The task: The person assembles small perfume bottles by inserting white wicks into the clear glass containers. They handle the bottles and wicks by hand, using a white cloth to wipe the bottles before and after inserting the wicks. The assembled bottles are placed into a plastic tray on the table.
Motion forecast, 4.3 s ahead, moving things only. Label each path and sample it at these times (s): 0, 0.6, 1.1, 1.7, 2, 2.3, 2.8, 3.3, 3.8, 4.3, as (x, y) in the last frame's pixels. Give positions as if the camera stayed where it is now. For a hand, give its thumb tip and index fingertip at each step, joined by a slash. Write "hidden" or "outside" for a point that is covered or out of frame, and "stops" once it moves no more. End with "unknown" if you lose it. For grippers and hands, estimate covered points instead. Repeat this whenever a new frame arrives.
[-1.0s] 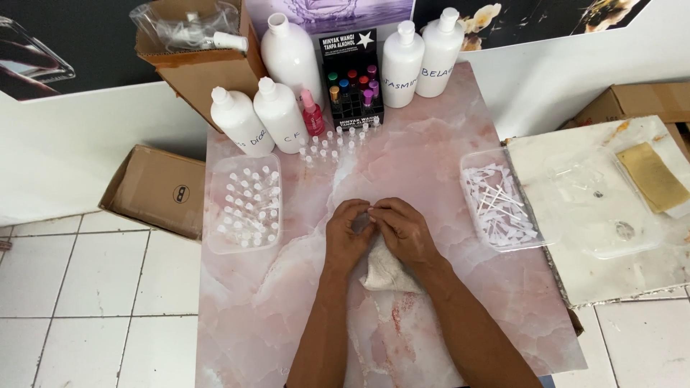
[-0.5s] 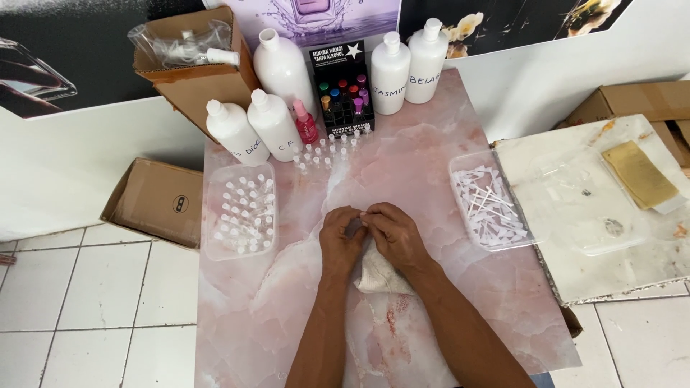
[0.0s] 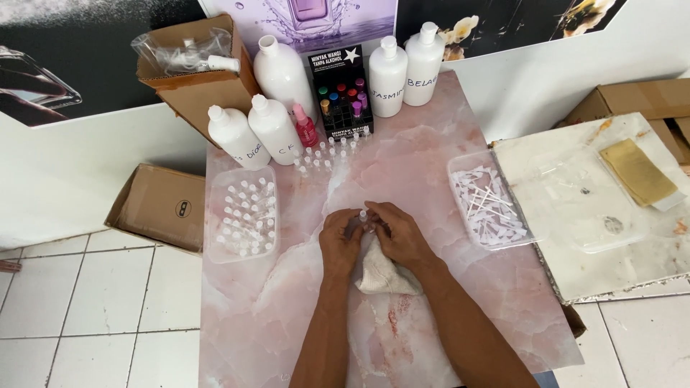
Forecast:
small glass vial with white cap: (363, 218) (365, 213) (370, 169) (368, 144) stops
thin white wick stick: hidden hidden (385, 225) (385, 225) (385, 225) (385, 225) (379, 229) (381, 239) (383, 249) (385, 263)
left hand: (364, 226)/(362, 213) (359, 222)/(362, 207) (363, 223)/(363, 209) (365, 219)/(367, 208) (365, 220)/(366, 209) (365, 223)/(367, 212) (367, 234)/(364, 225) (367, 249)/(364, 240) (374, 264)/(370, 250) (376, 268)/(371, 256)
right hand: (374, 224)/(364, 204) (365, 218)/(360, 207) (371, 176)/(374, 170) (367, 155)/(374, 148) (367, 160)/(375, 148) (374, 171)/(377, 158) (376, 214)/(374, 207) (383, 241)/(379, 233) (390, 247)/(383, 245) (392, 261)/(386, 261)

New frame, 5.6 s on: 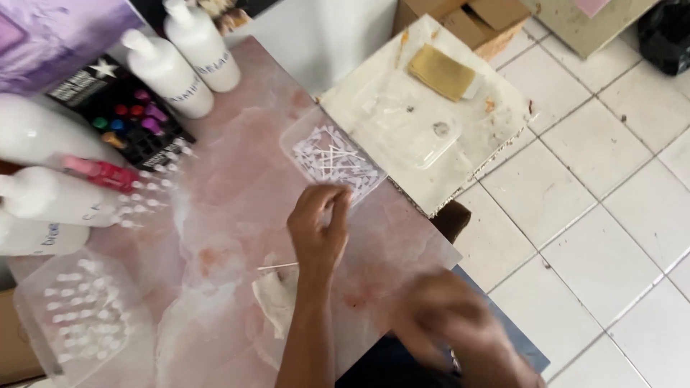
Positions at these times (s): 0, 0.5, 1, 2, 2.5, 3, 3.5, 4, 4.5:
thin white wick stick: (278, 266) (278, 266) (278, 266) (278, 266) (278, 266) (278, 266) (278, 266) (269, 268) (270, 218)
small clear uncapped glass vial: hidden hidden hidden (386, 97) (361, 107) (321, 131) (213, 243) (207, 249) (207, 250)
left hand: (344, 192)/(350, 190) (411, 135)/(412, 126) (398, 136)/(398, 124) (387, 96)/(392, 82) (360, 104)/(355, 91) (324, 135)/(308, 115) (228, 245)/(211, 232) (215, 252)/(200, 244) (217, 255)/(202, 249)
right hand: (404, 309)/(352, 314) (465, 240)/(466, 264) (431, 129)/(430, 129) (425, 105)/(412, 101) (401, 123)/(393, 110) (344, 134)/(337, 121) (209, 238)/(202, 235) (268, 263)/(265, 259) (271, 243)/(271, 235)

